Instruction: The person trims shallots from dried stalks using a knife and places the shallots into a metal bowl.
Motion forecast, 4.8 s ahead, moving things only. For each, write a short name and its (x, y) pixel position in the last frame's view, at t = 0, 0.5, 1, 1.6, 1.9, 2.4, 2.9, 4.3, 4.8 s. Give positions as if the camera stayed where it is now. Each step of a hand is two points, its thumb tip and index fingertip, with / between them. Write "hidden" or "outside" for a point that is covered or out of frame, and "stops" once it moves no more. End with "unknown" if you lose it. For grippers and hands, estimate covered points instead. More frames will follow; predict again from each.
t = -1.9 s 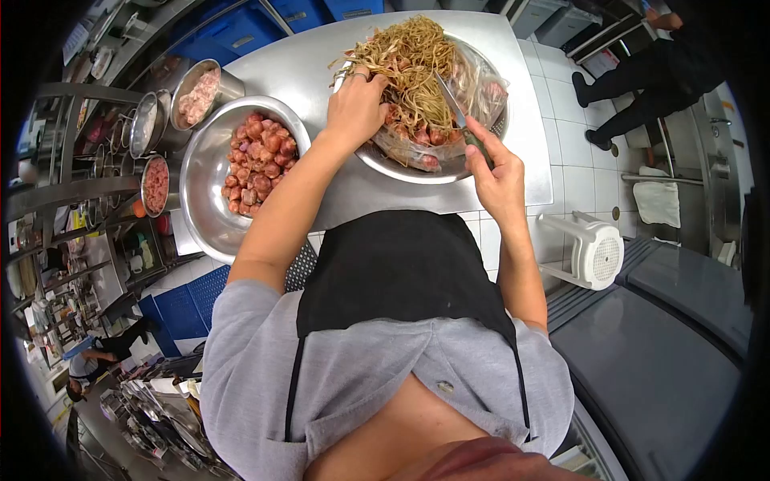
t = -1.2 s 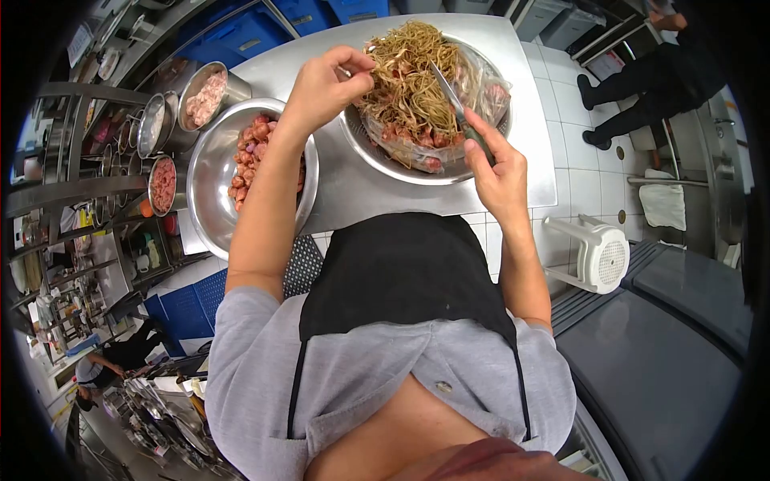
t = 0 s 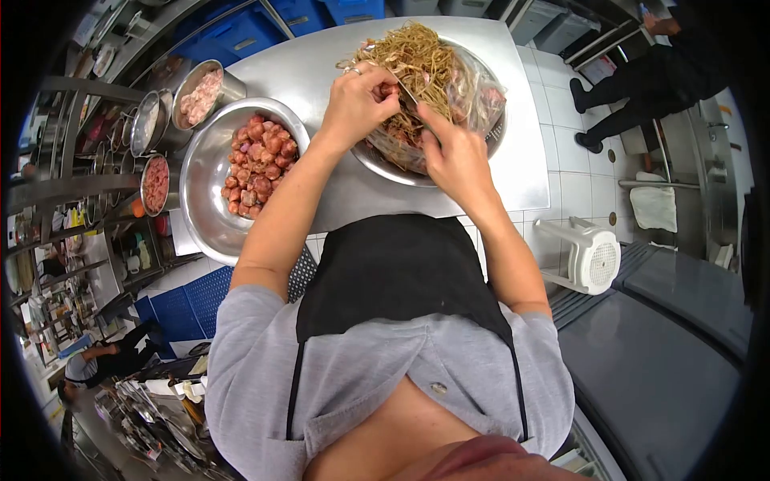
green-handled knife: (416, 106) (419, 108) (384, 120) (410, 72) (459, 117) (465, 124) (469, 116) (408, 106) (401, 108)
red shallot: (384, 90) (349, 97) (331, 95) hidden hidden hidden hidden hidden hidden
red shallot: hidden hidden hidden hidden hidden hidden hidden (374, 80) (355, 89)
left hand: (394, 93)/(394, 83) (360, 100)/(358, 87) (345, 86)/(340, 83) (341, 118)/(336, 109) (261, 152)/(258, 134) (431, 141)/(419, 135) (399, 80)/(404, 90) (379, 87)/(381, 70) (359, 94)/(363, 71)
right hand: (430, 132)/(421, 105) (431, 138)/(424, 112) (410, 150)/(390, 130) (430, 109)/(415, 80) (469, 143)/(474, 114) (466, 147)/(473, 128) (471, 138)/(473, 121) (422, 143)/(417, 110) (416, 131)/(406, 108)

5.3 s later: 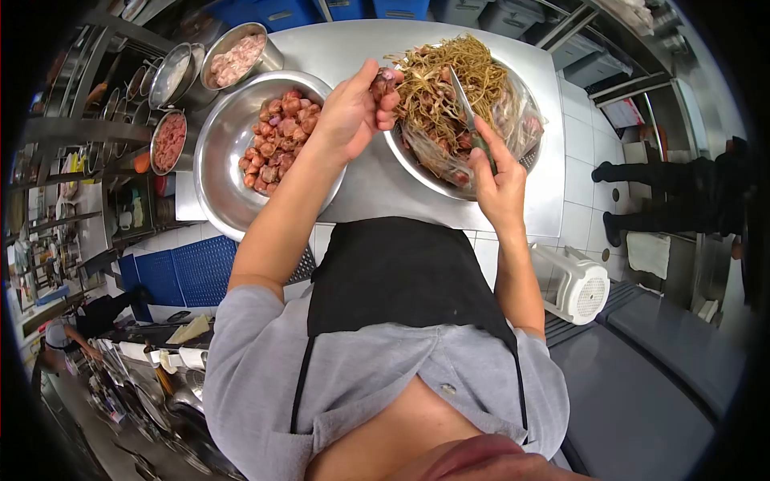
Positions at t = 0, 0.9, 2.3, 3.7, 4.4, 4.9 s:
green-handled knife: (469, 119) (522, 138) (479, 129) (451, 148) (494, 156) (502, 154)
red shallot: hidden hidden (417, 102) (396, 93) hidden hidden
left hand: (367, 59)/(402, 75) (331, 108)/(332, 99) (425, 109)/(423, 86) (396, 99)/(393, 80) (355, 120)/(354, 110) (450, 128)/(451, 113)
right hand: (478, 148)/(478, 116) (520, 166)/(527, 140) (477, 155)/(486, 131) (463, 179)/(459, 150) (502, 185)/(503, 156) (505, 187)/(508, 159)

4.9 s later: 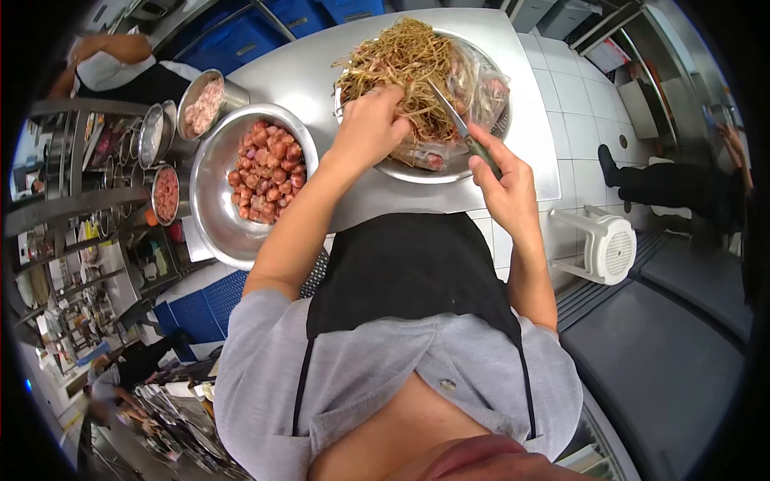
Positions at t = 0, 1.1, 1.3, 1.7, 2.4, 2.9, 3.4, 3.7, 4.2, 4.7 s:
green-handled knife: (461, 126) (399, 129) (385, 127) (409, 120) (479, 96) (489, 104) (502, 98) (468, 107) (478, 96) (485, 125)
bunch of shallots with dried stalks: (403, 72) (403, 72) (403, 72) (403, 72) (403, 72) (424, 77) (414, 84) stops
red shallot: hidden (355, 108) (361, 113) (339, 115) hidden hidden hidden hidden hidden hidden
left hand: (404, 115)/(401, 100) (364, 112)/(359, 97) (370, 118)/(365, 101) (337, 119)/(341, 98) (339, 129)/(339, 92) (417, 85)/(415, 68) (404, 73)/(395, 60) (392, 63)/(385, 45) (419, 101)/(427, 85) (392, 91)/(384, 66)
right hand: (472, 160)/(470, 130) (421, 162)/(412, 128) (405, 153)/(395, 121) (427, 155)/(422, 123) (477, 114)/(489, 118) (483, 115)/(495, 122) (500, 116)/(509, 126) (464, 133)/(470, 130) (474, 118)/(478, 114) (490, 149)/(491, 138)

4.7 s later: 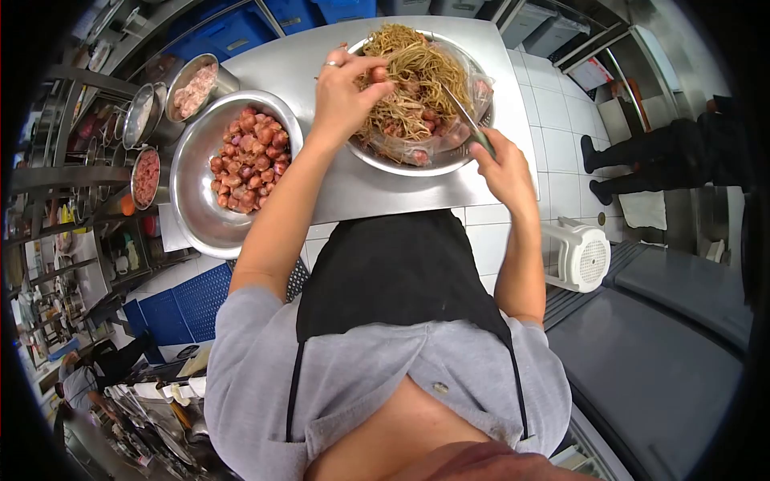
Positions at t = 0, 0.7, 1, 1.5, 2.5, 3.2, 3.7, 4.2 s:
green-handled knife: (470, 123) (389, 115) (383, 114) (441, 117) (438, 126) (404, 122) (390, 116) (378, 117)
red shallot: (378, 76) (350, 97) (356, 103) hidden hidden hidden hidden hidden
red shallot: hidden (405, 93) (405, 93) (405, 93) (413, 101) (353, 101) stops
left hand: (385, 84)/(379, 60) (359, 100)/(357, 86) (362, 105)/(359, 95) (395, 90)/(404, 94) (411, 99)/(411, 88) (357, 106)/(350, 88) (357, 111)/(357, 95) (363, 111)/(360, 97)
right hand: (474, 145)/(475, 136) (408, 149)/(399, 117) (398, 139)/(388, 111) (453, 145)/(448, 116) (452, 151)/(448, 124) (419, 148)/(412, 117) (411, 142)/(400, 116) (393, 134)/(380, 112)

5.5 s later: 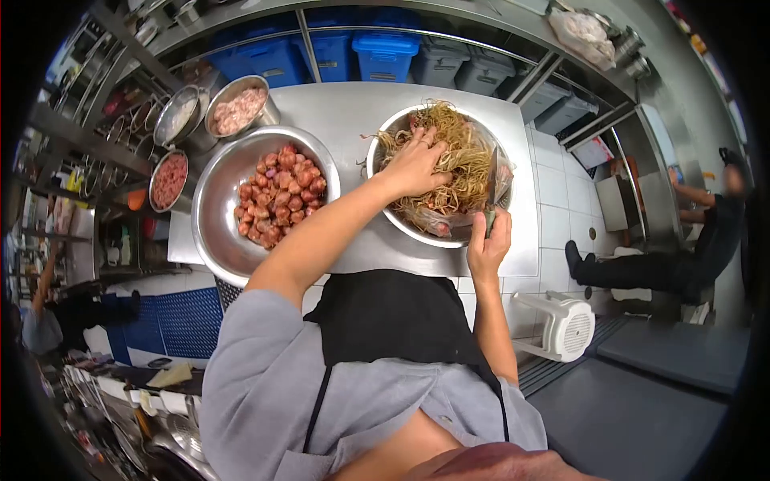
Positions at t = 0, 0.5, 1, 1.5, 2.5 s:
green-handled knife: (492, 198) (503, 189) (505, 192) (497, 190) (514, 195)
bunch of shallots with dried stalks: (442, 156) (443, 149) (434, 129) (450, 108) (464, 145)
left hand: (447, 179)/(441, 141) (433, 119)/(438, 110) (426, 86)/(440, 99) (449, 38)/(486, 63) (470, 86)/(483, 112)
right hand: (481, 213)/(486, 208) (488, 209)/(492, 205) (492, 209)/(497, 205) (489, 206)/(494, 200) (502, 212)/(500, 205)

